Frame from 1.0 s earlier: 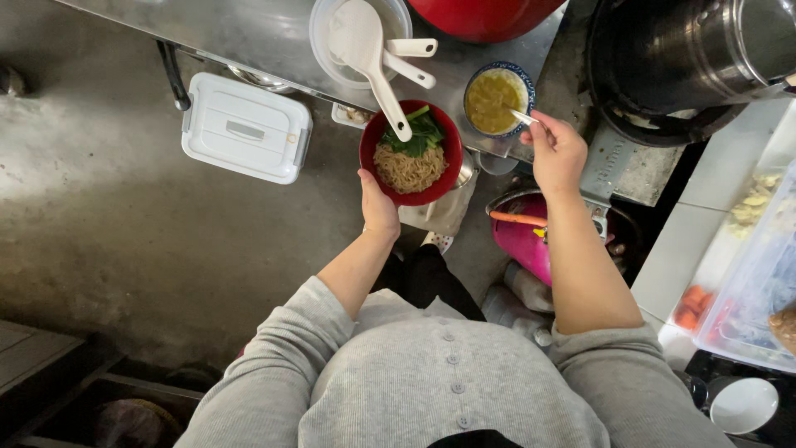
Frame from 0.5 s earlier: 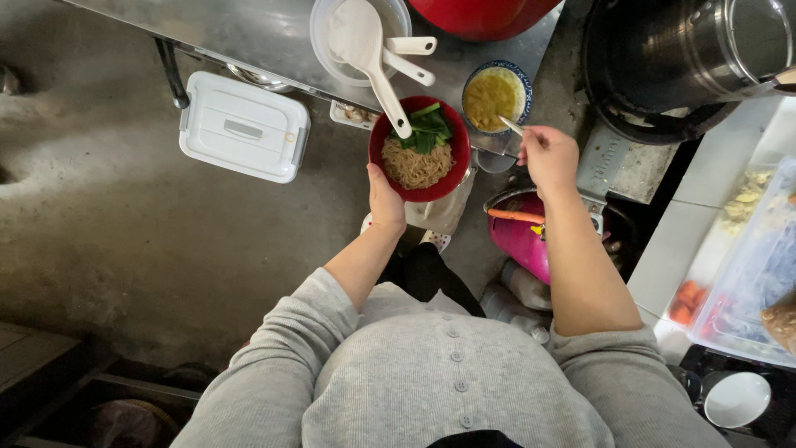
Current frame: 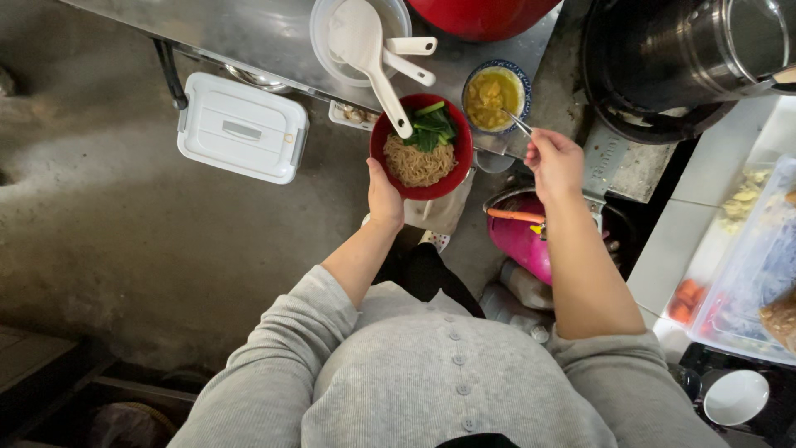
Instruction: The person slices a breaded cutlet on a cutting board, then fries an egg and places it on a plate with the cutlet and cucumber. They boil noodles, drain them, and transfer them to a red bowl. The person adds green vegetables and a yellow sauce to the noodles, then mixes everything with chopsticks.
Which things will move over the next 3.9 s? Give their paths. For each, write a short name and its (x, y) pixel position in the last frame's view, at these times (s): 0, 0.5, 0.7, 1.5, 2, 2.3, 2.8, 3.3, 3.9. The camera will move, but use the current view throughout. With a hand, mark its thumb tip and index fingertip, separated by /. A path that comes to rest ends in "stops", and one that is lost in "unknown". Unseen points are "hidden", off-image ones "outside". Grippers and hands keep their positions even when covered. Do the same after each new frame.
metal spoon: (515, 119) (458, 156) (480, 143) (503, 127) (515, 122) (448, 154) (521, 104) (505, 119) (519, 112)
right hand: (536, 134)/(532, 133) (485, 175)/(482, 166) (514, 158)/(510, 153) (526, 135)/(523, 135) (540, 135)/(537, 135) (480, 164)/(477, 158) (539, 125)/(536, 121) (527, 130)/(526, 126) (534, 131)/(533, 125)

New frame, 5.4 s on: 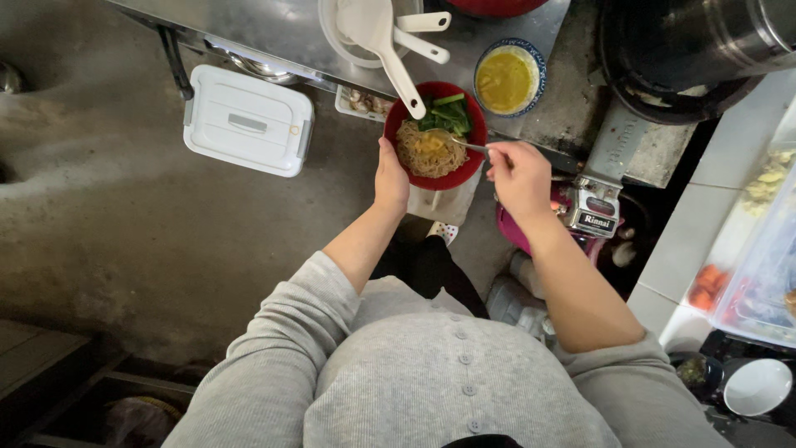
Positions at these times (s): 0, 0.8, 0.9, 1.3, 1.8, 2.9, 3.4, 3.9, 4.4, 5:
metal spoon: (463, 143) (528, 97) (519, 106) (517, 104) (478, 148) (515, 108) (523, 112) (474, 162) (516, 101) (538, 90)
right hand: (497, 152)/(493, 146) (547, 115)/(546, 108) (540, 117)/(539, 114) (542, 117)/(538, 116) (518, 161)/(514, 155) (540, 114)/(535, 114) (551, 123)/(546, 122) (506, 180)/(502, 173) (535, 108)/(531, 108) (552, 100)/(552, 95)

